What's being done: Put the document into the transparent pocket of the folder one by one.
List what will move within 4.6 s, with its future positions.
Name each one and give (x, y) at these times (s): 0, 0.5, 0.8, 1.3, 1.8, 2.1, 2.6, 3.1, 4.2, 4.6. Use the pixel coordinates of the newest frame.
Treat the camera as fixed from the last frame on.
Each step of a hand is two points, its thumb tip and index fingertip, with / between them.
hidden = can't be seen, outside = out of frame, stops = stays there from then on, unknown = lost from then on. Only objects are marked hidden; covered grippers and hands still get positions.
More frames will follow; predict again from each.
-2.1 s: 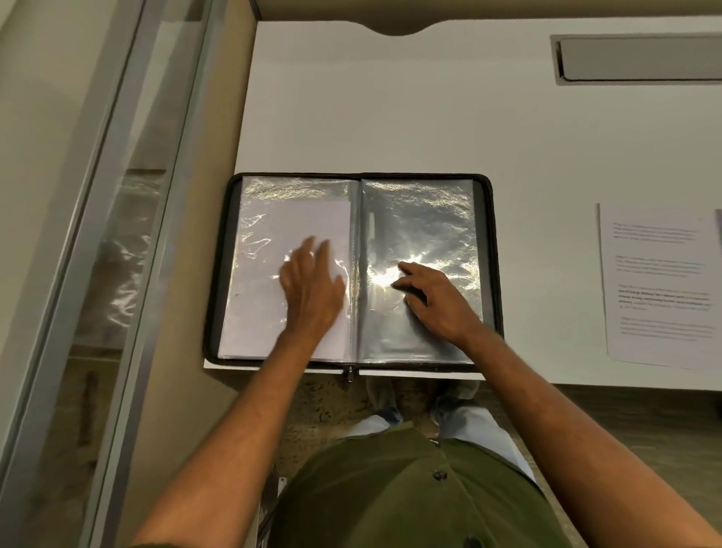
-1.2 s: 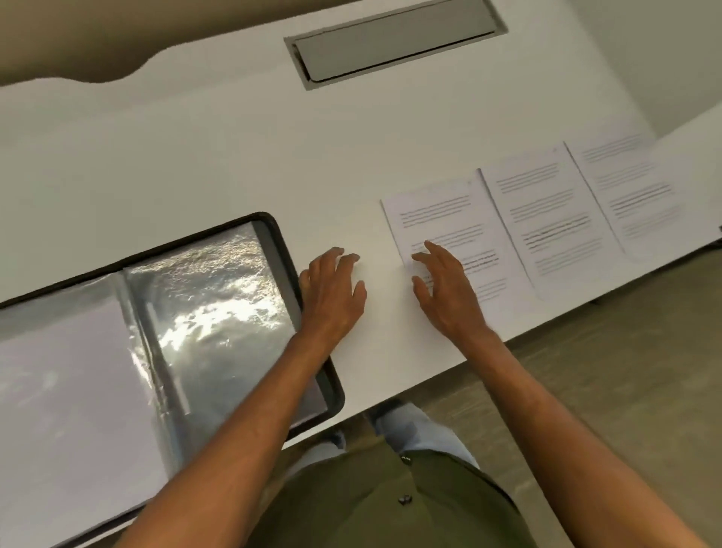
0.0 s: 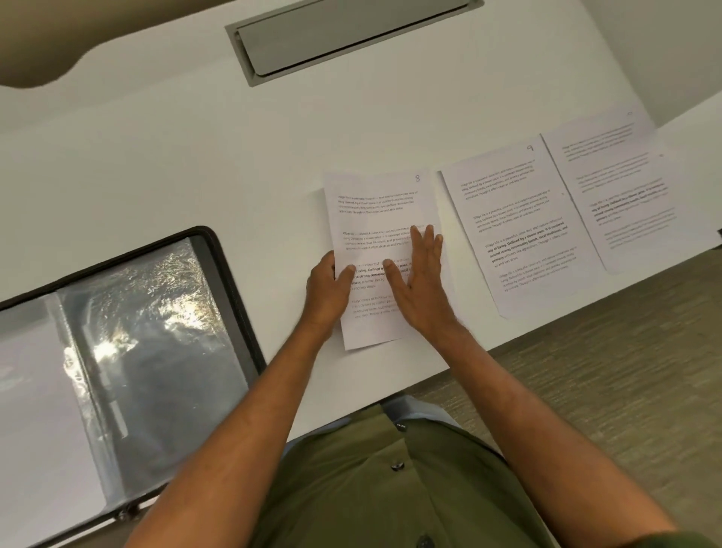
printed paper sheet: (386, 258) (289, 239) (217, 253) (188, 237) (194, 231) (194, 209) (212, 190) (189, 157) (95, 168) (100, 176)
transparent folder pocket: (158, 367) (158, 367) (158, 367) (158, 367) (163, 377) (156, 376) (142, 371) (151, 370) (147, 368) (146, 368)
left hand: (351, 267)/(352, 255) (239, 264)/(241, 256) (157, 271)/(163, 270) (78, 291)/(94, 275) (107, 310)/(109, 301) (101, 307)/(105, 306) (97, 307)/(95, 306) (111, 278)/(117, 285) (97, 272)/(103, 276) (95, 268)/(101, 272)
right hand: (387, 263)/(416, 230) (335, 230)/(345, 219) (242, 260)/(245, 250) (201, 253)/(207, 244) (197, 247)/(206, 237) (202, 234)/(211, 223) (209, 222)/(225, 219) (177, 201)/(199, 193) (126, 205)/(132, 183) (129, 212)/(132, 193)

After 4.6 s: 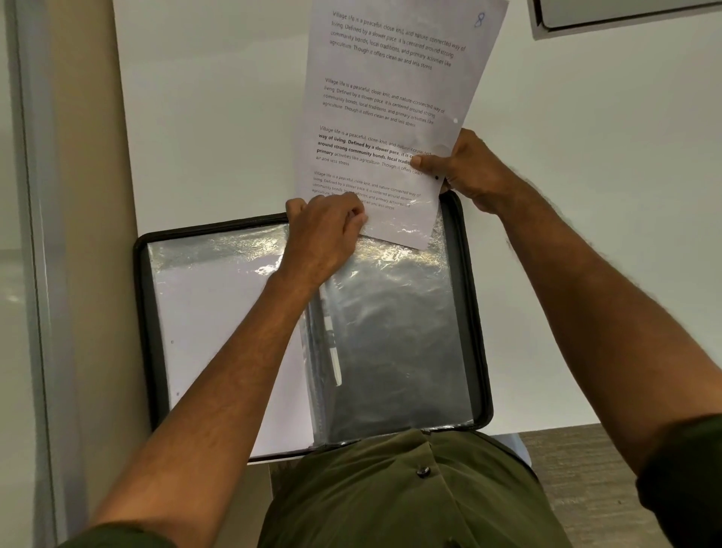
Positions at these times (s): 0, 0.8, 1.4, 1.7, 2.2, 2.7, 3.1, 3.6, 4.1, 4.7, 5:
printed paper sheet: (387, 113) (384, 121) (378, 125) (367, 147) (363, 184) (368, 218) (373, 249) (378, 275) (378, 317) (378, 330) (380, 331)
transparent folder pocket: (393, 328) (386, 323) stops
left hand: (361, 212)/(361, 217) (284, 197)/(299, 189) (306, 211)/(300, 217) (302, 189)/(305, 195) (305, 193)/(304, 205) (306, 188)/(300, 204) (311, 191)/(307, 201) (317, 209)/(317, 211) (338, 216)/(331, 220) (336, 229)/(325, 228) (338, 228)/(326, 227)
right hand: (412, 161)/(410, 139) (412, 165)/(407, 142) (412, 166)/(406, 141) (404, 185)/(393, 162) (396, 154)/(390, 154) (396, 183)/(393, 180) (395, 185)/(405, 187) (383, 177)/(376, 184) (387, 223)/(379, 232) (375, 247)/(373, 242) (387, 256)/(391, 247)

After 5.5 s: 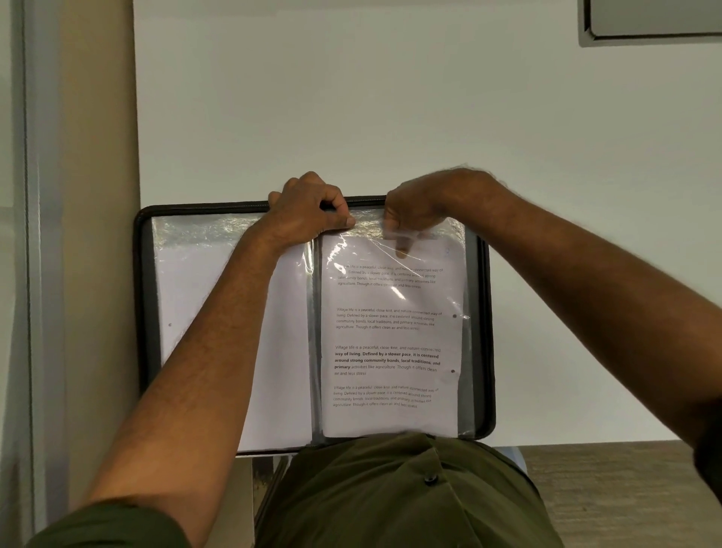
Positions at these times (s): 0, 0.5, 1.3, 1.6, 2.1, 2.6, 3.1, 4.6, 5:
printed paper sheet: (391, 336) (394, 346) (397, 350) (382, 346) (241, 350) (253, 325) (242, 338) stops
transparent folder pocket: (393, 324) (395, 328) (391, 334) (378, 325) (240, 340) (252, 311) (242, 328) stops
left hand: (357, 221)/(346, 220) (362, 255)/(343, 209) (442, 339)/(416, 313) (389, 350)/(386, 339) (167, 370)/(174, 385) (175, 378)/(163, 359) (322, 377)/(318, 342) outside outside
right hand: (401, 257)/(414, 240) (423, 226)/(430, 221) (481, 325)/(434, 334) (441, 369)/(390, 365) (300, 421)/(293, 383) (298, 422)/(282, 389) (357, 392)/(359, 354) outside outside

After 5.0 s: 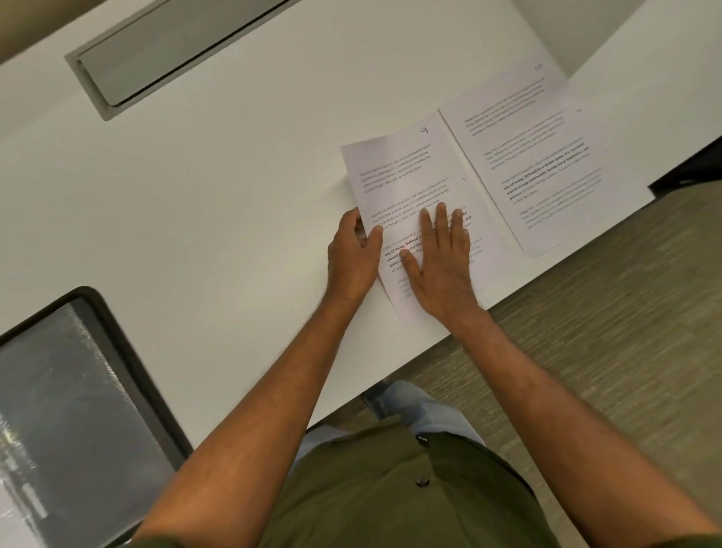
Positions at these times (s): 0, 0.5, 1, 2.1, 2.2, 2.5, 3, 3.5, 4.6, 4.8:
printed paper sheet: (420, 215) (327, 242) (74, 361) outside outside outside outside outside outside outside
transparent folder pocket: (79, 418) (79, 418) (79, 418) (79, 418) (79, 418) (79, 418) (79, 418) (76, 432) (68, 434) (62, 433)
left hand: (377, 227)/(368, 212) (287, 268)/(296, 270) (80, 358)/(88, 371) outside outside outside outside (9, 397)/(4, 377) (10, 374)/(12, 371) (1, 375)/(3, 375)
right hand: (406, 249)/(431, 211) (378, 241)/(399, 209) (180, 324)/(189, 305) outside outside (6, 338)/(27, 315) (51, 309)/(64, 290) (79, 287)/(102, 272) (71, 279)/(93, 268) (65, 275)/(91, 261)

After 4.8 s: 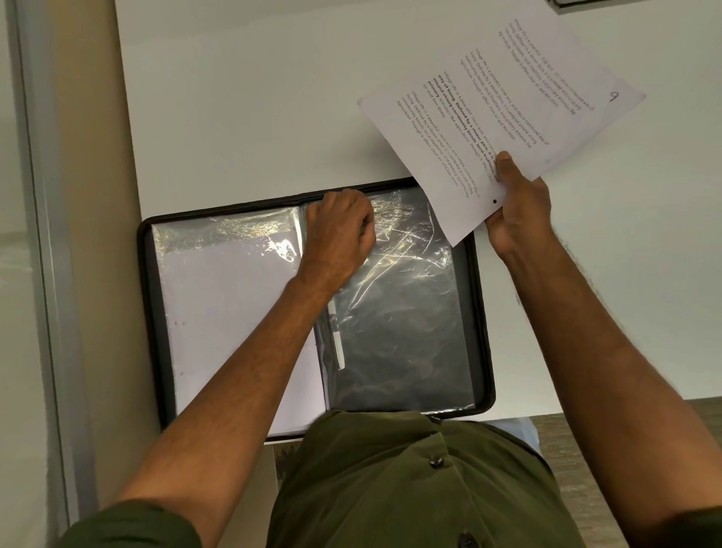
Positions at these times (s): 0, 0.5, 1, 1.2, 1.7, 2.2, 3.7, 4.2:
printed paper sheet: (496, 115) (490, 75) (444, 69) (414, 89) (396, 101) (397, 105) (365, 165) (374, 199)
left hand: (367, 224)/(369, 224) (370, 214)/(368, 207) (370, 212)/(371, 217) (368, 206)/(369, 209) (366, 199)/(364, 205) (339, 200)/(338, 207) (309, 173)/(303, 195) (315, 180)/(305, 202)
right hand: (494, 159)/(499, 155) (473, 133)/(484, 126) (440, 120)/(455, 108) (429, 125)/(437, 109) (417, 137)/(419, 119) (422, 141)/(419, 121) (402, 151)/(397, 151) (400, 159)/(398, 154)

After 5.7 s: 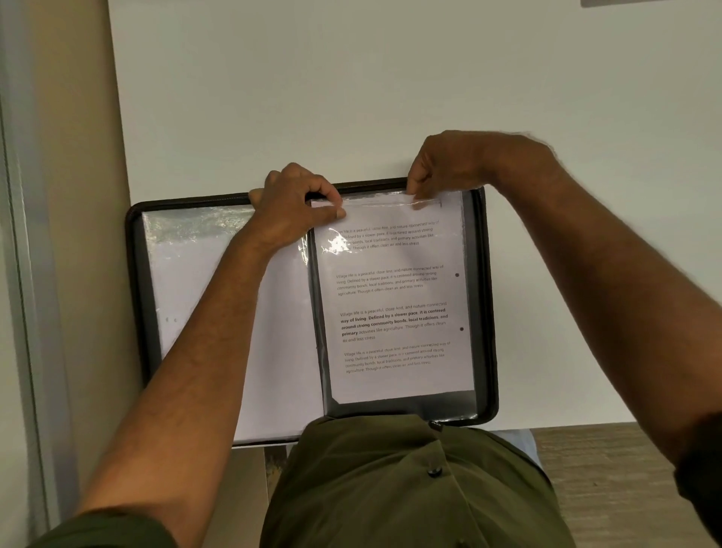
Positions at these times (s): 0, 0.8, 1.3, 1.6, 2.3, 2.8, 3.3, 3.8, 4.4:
printed paper sheet: (395, 299) (396, 324) (396, 327) (396, 330) (401, 364) (313, 419) (219, 376) (218, 369) (242, 388)
transparent folder pocket: (395, 307) (396, 312) (392, 324) (391, 334) (407, 397) (306, 463) (206, 397) (209, 372) (239, 378)
left hand: (347, 207)/(339, 200) (346, 205)/(332, 203) (344, 261)/(325, 218) (348, 330)/(336, 293) (378, 404)/(373, 380) (283, 398)/(320, 380) (131, 369)/(181, 351) (255, 379)/(234, 342) (498, 338)/(495, 289)
right hand: (415, 202)/(410, 203) (424, 229)/(417, 240) (424, 233)/(457, 194) (443, 296)/(463, 267) (453, 385)/(442, 376) (343, 419)/(322, 436) (209, 429)/(210, 421) (269, 398)/(258, 365) (563, 345)/(585, 312)

